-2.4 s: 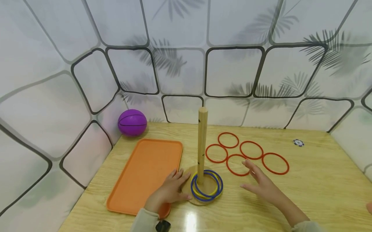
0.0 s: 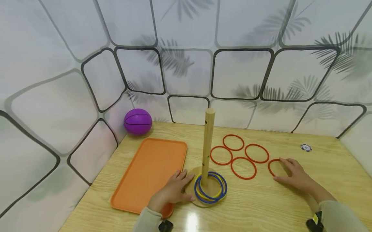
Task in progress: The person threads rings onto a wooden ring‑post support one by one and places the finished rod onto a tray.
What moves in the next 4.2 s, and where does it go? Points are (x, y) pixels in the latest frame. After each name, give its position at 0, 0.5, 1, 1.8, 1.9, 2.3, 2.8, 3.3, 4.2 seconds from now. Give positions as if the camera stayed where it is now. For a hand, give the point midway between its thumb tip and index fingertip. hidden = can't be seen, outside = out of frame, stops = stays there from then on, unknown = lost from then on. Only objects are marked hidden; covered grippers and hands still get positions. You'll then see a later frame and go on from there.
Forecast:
red plastic ring: (281, 169) (284, 170) (286, 159) (277, 144) (276, 139) (266, 120) (238, 109) (222, 118) (215, 153)
right hand: (277, 168) (280, 170) (282, 158) (274, 143) (273, 138) (265, 118) (238, 105) (221, 113) (215, 147)

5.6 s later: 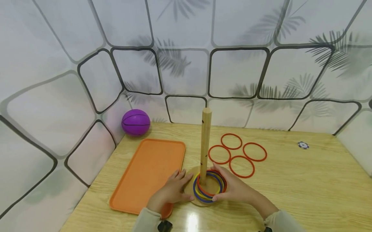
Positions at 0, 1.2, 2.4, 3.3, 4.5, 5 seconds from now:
red plastic ring: (255, 152) (255, 152) (255, 152) (255, 151) (266, 149) (270, 148)
right hand: (212, 180) (258, 158) (257, 149) (253, 152) (263, 149) (267, 148)

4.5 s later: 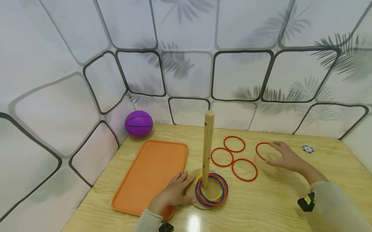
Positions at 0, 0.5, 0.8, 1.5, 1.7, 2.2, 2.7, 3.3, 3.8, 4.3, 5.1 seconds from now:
red plastic ring: (269, 152) (273, 151) (274, 148) (272, 138) (268, 131) (251, 114) (230, 114) (222, 121) (217, 134) (214, 150) (214, 176)
right hand: (267, 152) (270, 151) (271, 147) (268, 136) (266, 129) (252, 111) (232, 109) (223, 116) (218, 128) (215, 143) (215, 170)

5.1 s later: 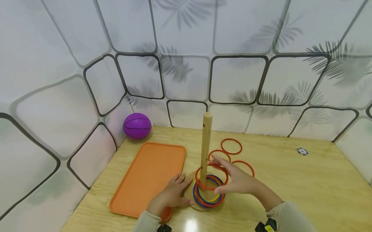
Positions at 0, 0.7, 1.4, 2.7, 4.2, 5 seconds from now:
red plastic ring: (212, 177) (212, 187) stops
right hand: (213, 171) (210, 182) (226, 178) (247, 165) (242, 169) (248, 167)

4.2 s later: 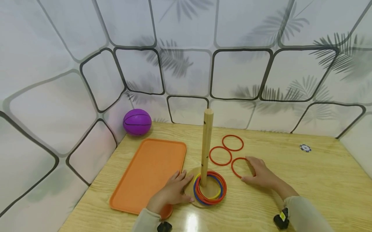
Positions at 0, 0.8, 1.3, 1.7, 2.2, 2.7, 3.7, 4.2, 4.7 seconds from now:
red plastic ring: (244, 168) (250, 166) (253, 162) (255, 159) (255, 153) (252, 138) (228, 117) (221, 123) (220, 142)
right hand: (244, 167) (250, 164) (252, 160) (253, 157) (256, 150) (256, 134) (235, 108) (226, 118) (224, 137)

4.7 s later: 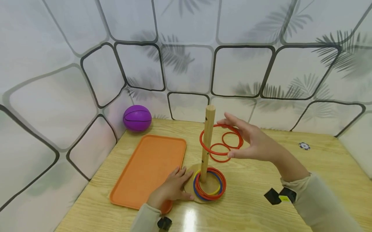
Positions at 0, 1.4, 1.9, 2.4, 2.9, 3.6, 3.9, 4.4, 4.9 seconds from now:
red plastic ring: (221, 139) (212, 175) (211, 182) stops
right hand: (225, 134) (215, 169) (217, 174) (230, 174) (235, 158) (228, 150) (221, 150) (217, 152) (217, 152)

